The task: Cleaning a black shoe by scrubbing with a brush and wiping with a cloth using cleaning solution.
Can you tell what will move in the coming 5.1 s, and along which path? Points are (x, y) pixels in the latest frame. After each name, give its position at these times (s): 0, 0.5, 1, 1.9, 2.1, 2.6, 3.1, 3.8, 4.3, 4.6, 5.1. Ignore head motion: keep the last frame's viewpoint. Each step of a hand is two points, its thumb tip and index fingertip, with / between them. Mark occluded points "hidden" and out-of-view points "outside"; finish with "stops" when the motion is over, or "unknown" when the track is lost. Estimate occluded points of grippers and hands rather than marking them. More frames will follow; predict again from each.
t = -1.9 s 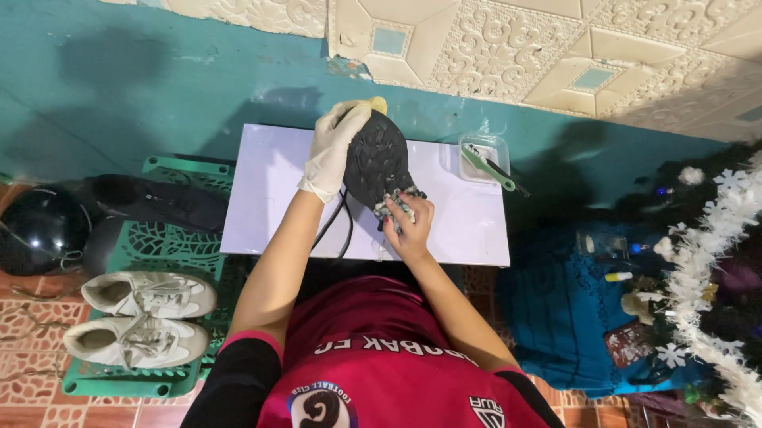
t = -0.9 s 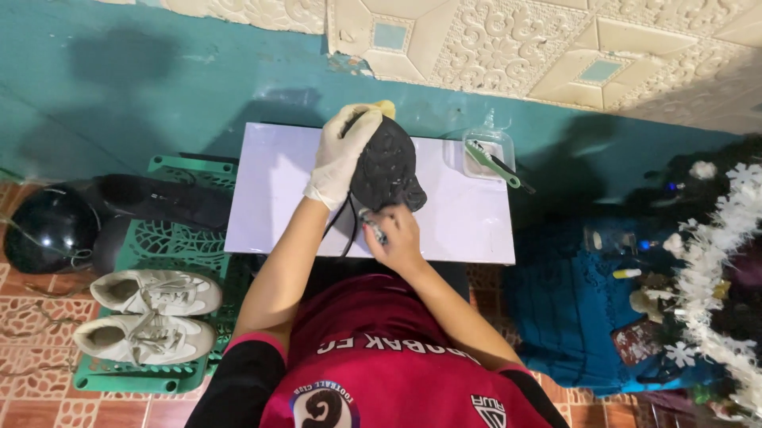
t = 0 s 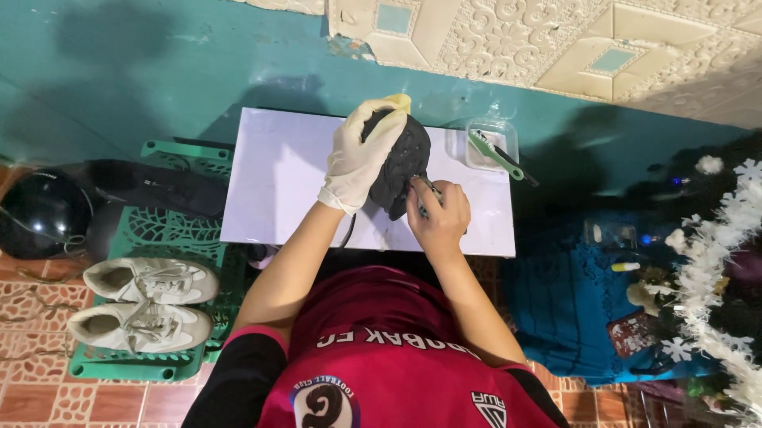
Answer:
black sneaker: (399, 162) (403, 165) (401, 162) (395, 160) (394, 160) (394, 163) (395, 156) (406, 162) (430, 168) (420, 157) (415, 150)
black and white patterned cloth: (427, 200) (431, 210) (442, 207) (410, 207) (414, 207) (424, 194) (413, 213) (463, 176) (419, 182) (393, 203) (393, 210)
left hand: (409, 115)/(404, 108) (413, 117)/(406, 110) (410, 115)/(403, 107) (395, 111)/(388, 104) (395, 111)/(387, 104) (396, 114)/(387, 107) (385, 97)/(378, 93) (407, 108)/(412, 97) (424, 163)/(428, 137) (450, 108)/(445, 100) (447, 81)/(441, 77)
right hand: (417, 186)/(414, 182) (421, 189)/(417, 185) (432, 179)/(434, 174) (404, 195)/(401, 192) (406, 201)/(404, 198) (439, 172)/(437, 172) (421, 190)/(428, 185) (468, 146)/(480, 141) (406, 184)/(414, 187) (384, 207)/(387, 207) (382, 220)/(394, 226)

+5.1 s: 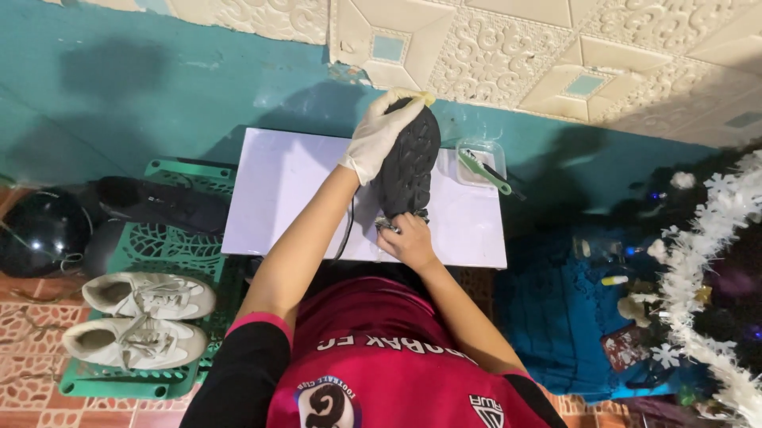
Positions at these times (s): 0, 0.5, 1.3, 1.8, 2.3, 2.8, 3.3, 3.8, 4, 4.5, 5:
black sneaker: (407, 160) (409, 167) (378, 177) (367, 220) (361, 221) (366, 219) (386, 210) (373, 223) stops
black and white patterned cloth: (388, 222) (452, 198) (421, 204) (383, 224) (362, 209) (408, 200) (348, 230) (395, 173) (399, 172) (404, 176) (405, 176)
left hand: (434, 98)/(429, 95) (445, 118)/(445, 113) (383, 139)/(369, 117) (372, 264)/(349, 224) (346, 274)/(329, 246) (339, 269)/(329, 242) (342, 277)/(327, 251) (350, 271)/(346, 239) (346, 268)/(343, 234) (339, 261)/(336, 229) (335, 258)/(336, 223)
right hand: (377, 232)/(389, 238) (452, 178)/(456, 182) (436, 194)/(427, 191) (399, 222)/(378, 187) (375, 232)/(361, 220) (407, 212)/(407, 218) (345, 258)/(350, 255) (397, 171)/(403, 181) (402, 164)/(409, 172) (410, 170)/(415, 180) (411, 172)/(415, 182)

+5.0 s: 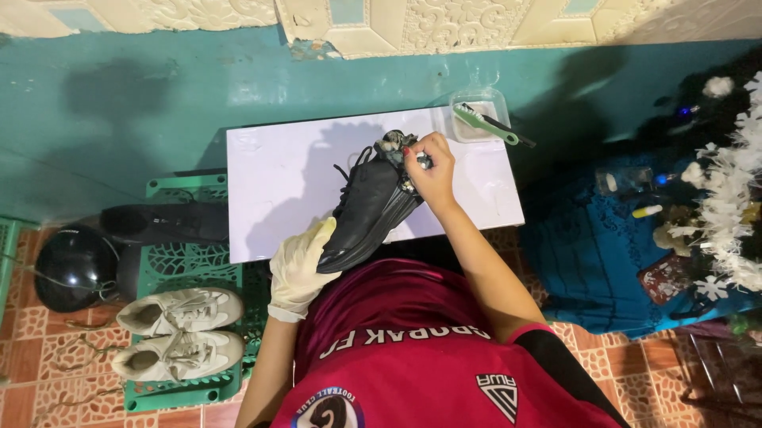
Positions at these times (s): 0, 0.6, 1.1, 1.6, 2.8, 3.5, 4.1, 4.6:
black sneaker: (370, 206) (372, 207) (386, 194) (393, 186) (393, 175) (360, 214) (365, 224) (359, 226)
black and white patterned cloth: (399, 152) (409, 166) (381, 221) (366, 235) (482, 170) (407, 274) (363, 273) (337, 252)
left hand: (341, 254)/(334, 219) (349, 259)/(343, 224) (366, 257)/(352, 220) (372, 249)/(354, 238) (356, 236)/(319, 186) (393, 251)/(307, 181) (368, 296)/(349, 205) (384, 258)/(360, 228)
right hand: (404, 146)/(411, 156) (405, 182)/(415, 186) (385, 237)/(394, 243) (370, 256)/(381, 260) (478, 124)/(461, 116) (394, 273)/(383, 243) (371, 310)/(360, 293) (341, 265)/(363, 256)

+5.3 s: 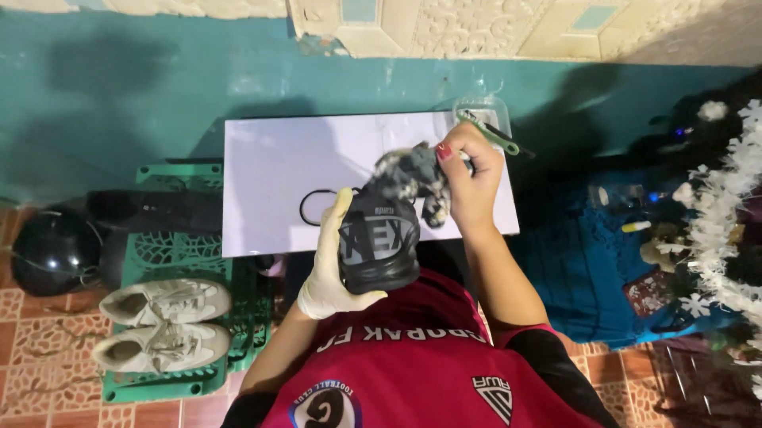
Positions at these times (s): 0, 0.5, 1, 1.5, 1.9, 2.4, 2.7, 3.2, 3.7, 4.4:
black sneaker: (379, 238) (320, 232) (322, 230) (314, 235) (348, 217) (307, 240) (316, 234) (348, 225) (352, 203) (367, 192)
black and white patterned cloth: (413, 180) (342, 193) (370, 183) (366, 187) (306, 278) (340, 195) (369, 181) (401, 175) (417, 168) (366, 201)
left hand: (390, 301)/(337, 193) (324, 290)/(249, 196) (300, 305)/(235, 215) (294, 302)/(234, 215) (283, 319)/(232, 237) (313, 315)/(263, 226) (317, 316)/(268, 226) (324, 298)/(282, 200) (312, 257)/(296, 192) (330, 231)/(306, 196)
right hand: (440, 143)/(440, 161) (350, 192)/(346, 187) (376, 175)/(374, 173) (374, 173)/(371, 174) (311, 262)/(310, 261) (345, 184)/(352, 189) (366, 168)/(367, 172) (408, 158)/(405, 162) (433, 153)/(429, 156) (303, 227)/(324, 231)

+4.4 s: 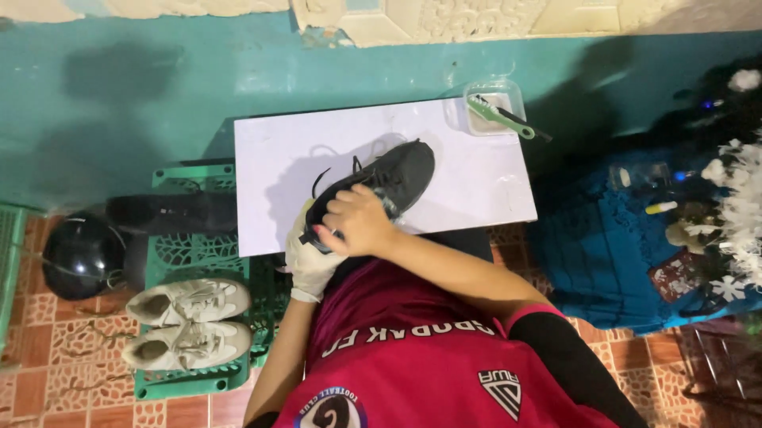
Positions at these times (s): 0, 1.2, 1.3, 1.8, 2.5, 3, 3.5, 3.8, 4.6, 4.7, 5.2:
black sneaker: (379, 190) (378, 189) (379, 186) (381, 184) (321, 155) (334, 161) (380, 235) (386, 228) (368, 162) (380, 168) (395, 178)
black and white patterned cloth: (379, 200) (318, 177) (283, 211) (336, 205) (493, 156) (515, 162) (489, 167) (457, 224) (493, 192) (485, 179) (430, 234)
left hand: (344, 231)/(318, 198) (359, 237)/(323, 206) (359, 238)/(323, 206) (360, 237)/(327, 196) (312, 205)/(301, 190) (324, 200)/(341, 199) (371, 255)/(384, 259) (374, 241)/(395, 238) (358, 206)/(376, 210) (360, 216)/(386, 224) (372, 222)/(405, 236)
right hand: (316, 229)/(338, 232) (340, 137)/(327, 160) (286, 214)/(283, 208) (330, 152)/(325, 163) (534, 123)/(514, 124) (558, 134)/(536, 135) (523, 132)/(503, 130) (444, 189)/(425, 189) (506, 149)/(478, 159) (495, 141)/(465, 153) (435, 160)/(395, 195)

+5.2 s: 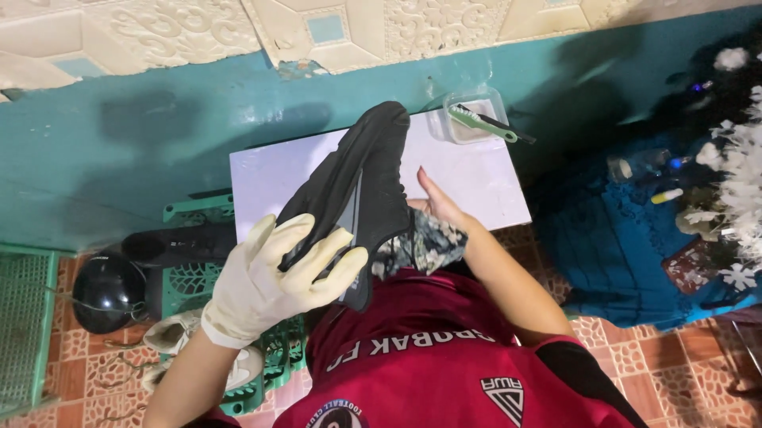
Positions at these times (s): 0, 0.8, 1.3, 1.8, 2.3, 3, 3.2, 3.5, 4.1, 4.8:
black sneaker: (354, 196) (328, 196) (325, 189) (324, 192) (317, 188) (304, 182) (304, 183) (298, 180) (309, 188) (317, 194)
black and white patterned cloth: (424, 243) (406, 262) (395, 247) (391, 246) (396, 253) (423, 272) (439, 283) (532, 278) (509, 258) (427, 259)
left hand: (338, 239)/(366, 250) (313, 227)/(342, 228) (318, 236)/(325, 230) (319, 269)/(326, 239) (356, 192)/(352, 158) (341, 184)/(338, 149) (337, 180)/(336, 146) (326, 171)/(326, 137) (340, 189)/(297, 143) (346, 209)/(336, 164)
right hand: (420, 170)/(387, 208) (379, 244)/(374, 224) (367, 191)/(364, 207) (365, 189)/(367, 207) (365, 199)/(375, 218) (384, 240)/(408, 239) (406, 264)/(409, 261) (517, 253)/(513, 231) (502, 216)/(501, 207) (408, 252)/(395, 217)

